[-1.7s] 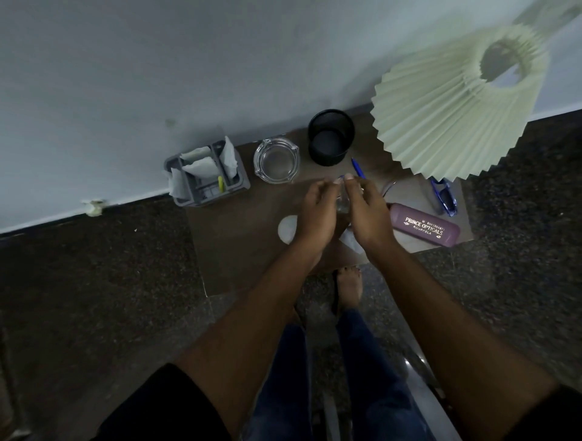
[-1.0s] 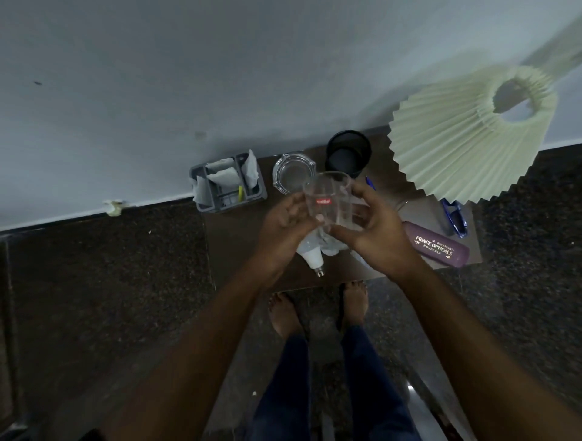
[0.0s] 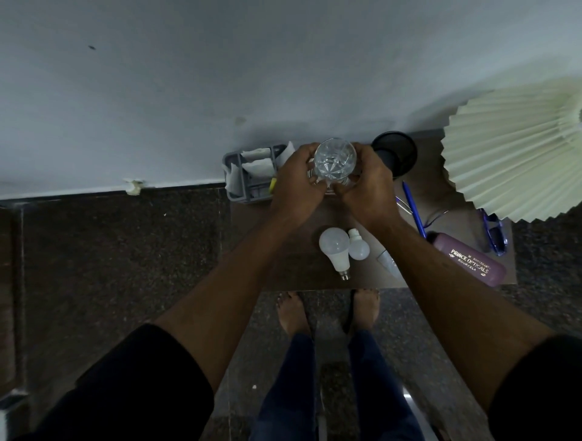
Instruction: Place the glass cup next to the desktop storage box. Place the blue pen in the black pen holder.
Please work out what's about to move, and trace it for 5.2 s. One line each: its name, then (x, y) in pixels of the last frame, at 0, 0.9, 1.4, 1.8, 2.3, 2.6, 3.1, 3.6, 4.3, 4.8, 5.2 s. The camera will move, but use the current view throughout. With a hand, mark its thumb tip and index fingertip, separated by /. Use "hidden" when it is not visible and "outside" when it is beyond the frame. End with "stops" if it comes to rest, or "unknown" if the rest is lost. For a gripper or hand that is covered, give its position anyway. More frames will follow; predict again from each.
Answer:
blue pen: (414, 210) (414, 210) (414, 210) (414, 210) (428, 209) (426, 202) (424, 198) (422, 229) (383, 237) (378, 233) (376, 232)
clear and blue pen cap: (403, 205) (403, 205) (403, 205) (403, 205) (403, 205) (397, 207) (386, 212) (375, 218) (337, 214) (341, 215) (348, 217)
left hand: (329, 181)/(323, 150) (328, 179)/(317, 147) (320, 196)/(313, 178) (377, 237)/(381, 232) (393, 219)/(403, 204) (402, 216)/(413, 206) (399, 209)/(402, 202) (374, 221)/(376, 213) (339, 220)/(334, 209) (340, 220)/(340, 206) (349, 224)/(347, 207)
right hand: (329, 178)/(347, 149) (327, 178)/(345, 150) (353, 210)/(372, 180) (401, 234)/(407, 221) (421, 231)/(418, 225) (419, 221)/(420, 215) (413, 215)/(416, 218) (412, 247)/(413, 247) (391, 242)/(390, 253) (387, 236)/(388, 245) (383, 236)/(382, 242)

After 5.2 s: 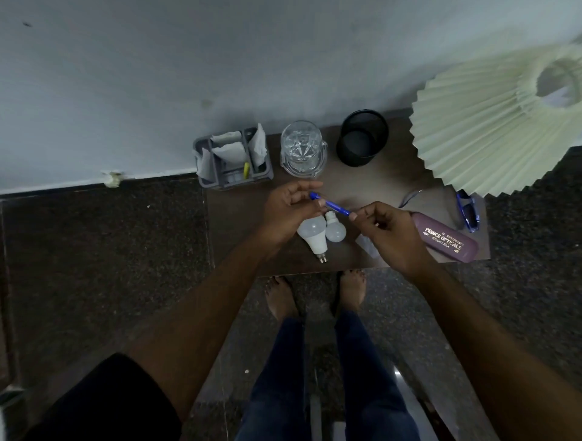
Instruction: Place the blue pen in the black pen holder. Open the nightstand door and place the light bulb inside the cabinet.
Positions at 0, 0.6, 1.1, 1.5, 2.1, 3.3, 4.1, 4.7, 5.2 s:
blue pen: (342, 211) (349, 220) (373, 238) (374, 239) (375, 179) (359, 123) (359, 131) stops
clear and blue pen cap: (320, 199) (337, 208) (362, 216) (362, 218) (366, 145) (365, 105) (365, 111) stops
left hand: (321, 205)/(319, 188) (336, 209)/(335, 201) (361, 219)/(361, 211) (359, 216)/(362, 210) (360, 149)/(361, 132) (357, 123)/(350, 100) (365, 242)/(367, 231) (336, 313)/(342, 309) (327, 281)/(323, 274)
right hand: (354, 216)/(354, 222) (356, 216)/(350, 227) (363, 197)/(359, 235) (362, 198)/(349, 233) (371, 163)/(367, 157) (364, 123)/(366, 126) (378, 242)/(374, 239) (371, 317)/(367, 314) (361, 278)/(361, 278)

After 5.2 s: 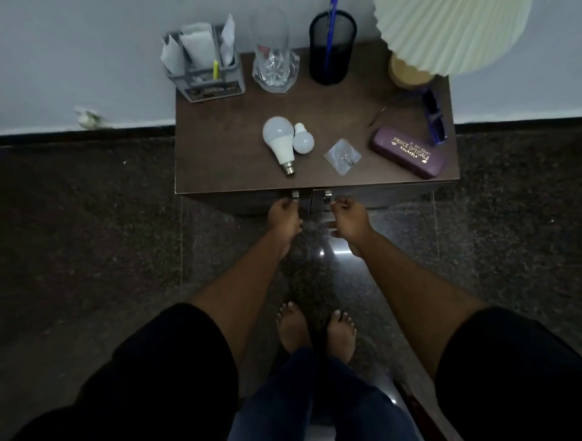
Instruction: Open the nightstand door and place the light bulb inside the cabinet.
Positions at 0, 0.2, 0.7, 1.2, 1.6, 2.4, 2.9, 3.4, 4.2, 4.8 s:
large white light bulb: (280, 141) (280, 141) (280, 141) (280, 141) (280, 141) (280, 141) (280, 141) (280, 141) (283, 142) (269, 156)
dark brown nightstand door: (244, 202) (243, 203) (244, 221) (245, 237) (239, 254) (199, 242) (185, 214) stops
dark brown nightstand door: (387, 195) (383, 196) (388, 215) (384, 233) (402, 251) (434, 237) (439, 224) stops
left hand: (295, 203)/(292, 201) (297, 193)/(297, 201) (299, 221)/(288, 237) (284, 252)/(283, 262) (267, 290)/(270, 304) (186, 316)/(170, 309) (239, 301)/(238, 295) (266, 188)/(261, 180) (277, 135)/(266, 123) (263, 150)/(251, 139)
right hand: (331, 205)/(332, 207) (330, 199)/(324, 202) (333, 217)/(334, 229) (346, 254)/(346, 265) (376, 286)/(381, 301) (449, 302)/(460, 289) (389, 285)/(394, 279) (304, 208)/(312, 200) (289, 177)/(298, 173) (290, 189)/(293, 182)

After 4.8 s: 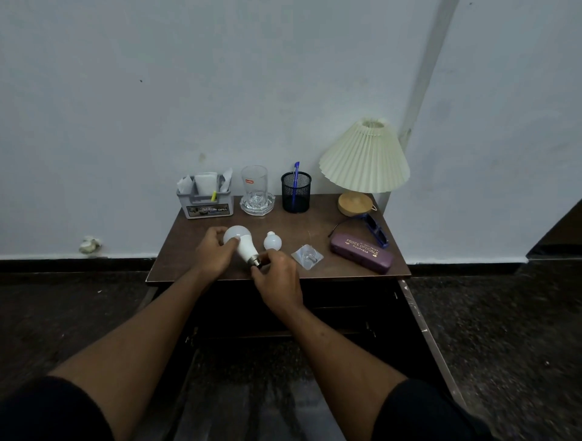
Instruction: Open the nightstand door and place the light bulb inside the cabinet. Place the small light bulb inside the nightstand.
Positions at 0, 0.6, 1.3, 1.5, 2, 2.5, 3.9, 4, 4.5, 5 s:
large white light bulb: (242, 244) (237, 279) (239, 337) (232, 329) (222, 290) hidden hidden hidden hidden hidden
small white light bulb: (273, 242) (273, 242) (273, 242) (273, 242) (273, 242) (273, 242) (272, 243) (273, 243) (266, 241) (267, 260)
left hand: (237, 237)/(229, 231) (224, 276)/(214, 273) (224, 334)/(215, 329) (219, 332)/(212, 325) (213, 295)/(210, 295) (209, 287)/(204, 287) (257, 245)/(257, 234) (259, 240)/(258, 229) (255, 236)/(264, 236) (246, 265)/(249, 258)
right hand: (256, 267)/(260, 262) (265, 302)/(264, 292) (272, 348)/(278, 336) (261, 338)/(265, 330) (227, 294)/(235, 297) (222, 281)/(224, 278) (269, 253)/(280, 242) (267, 251)/(278, 240) (263, 250)/(268, 239) (269, 263)/(278, 255)

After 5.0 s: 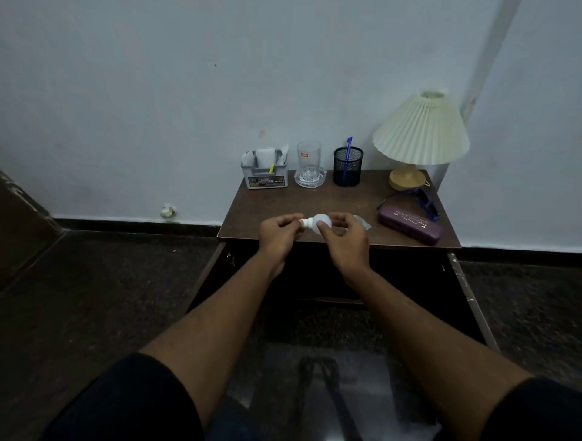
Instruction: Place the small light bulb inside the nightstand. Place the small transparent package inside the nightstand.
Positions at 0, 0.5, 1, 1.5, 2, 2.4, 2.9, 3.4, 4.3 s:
small white light bulb: (318, 223) (315, 272) (308, 262) hidden hidden hidden hidden hidden hidden
left hand: (300, 224)/(303, 218) (298, 276)/(298, 273) (300, 274)/(299, 265) (301, 253)/(299, 252) (300, 252)/(297, 251) (297, 266)/(295, 260) (317, 256)/(323, 252) (344, 227)/(343, 222) (357, 224)/(349, 223)
right hand: (321, 222)/(329, 217) (320, 272)/(324, 266) (308, 265)/(311, 259) (305, 249)/(306, 251) (306, 246)/(307, 244) (311, 264)/(312, 261) (343, 258)/(342, 255) (367, 237)/(367, 226) (361, 237)/(361, 225)

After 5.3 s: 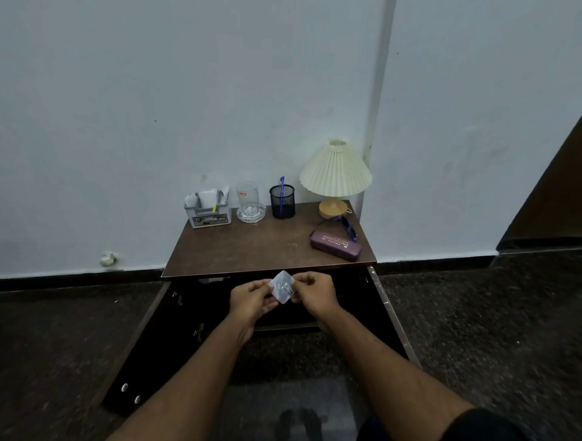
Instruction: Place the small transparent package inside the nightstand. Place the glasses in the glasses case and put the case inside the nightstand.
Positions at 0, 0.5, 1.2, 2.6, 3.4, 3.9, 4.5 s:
small transparent package: (282, 286) (280, 294) (283, 300) hidden hidden hidden hidden
left hand: (271, 287)/(274, 284) (268, 294)/(271, 295) (274, 301)/(272, 300) (273, 289)/(277, 285) (330, 260)/(330, 256) (337, 243)/(338, 234) (322, 239)/(325, 236)
right hand: (294, 284)/(290, 285) (291, 289)/(291, 291) (294, 293)/(291, 300) (288, 286)/(285, 285) (332, 261)/(332, 257) (352, 234)/(358, 229) (357, 225)/(358, 224)

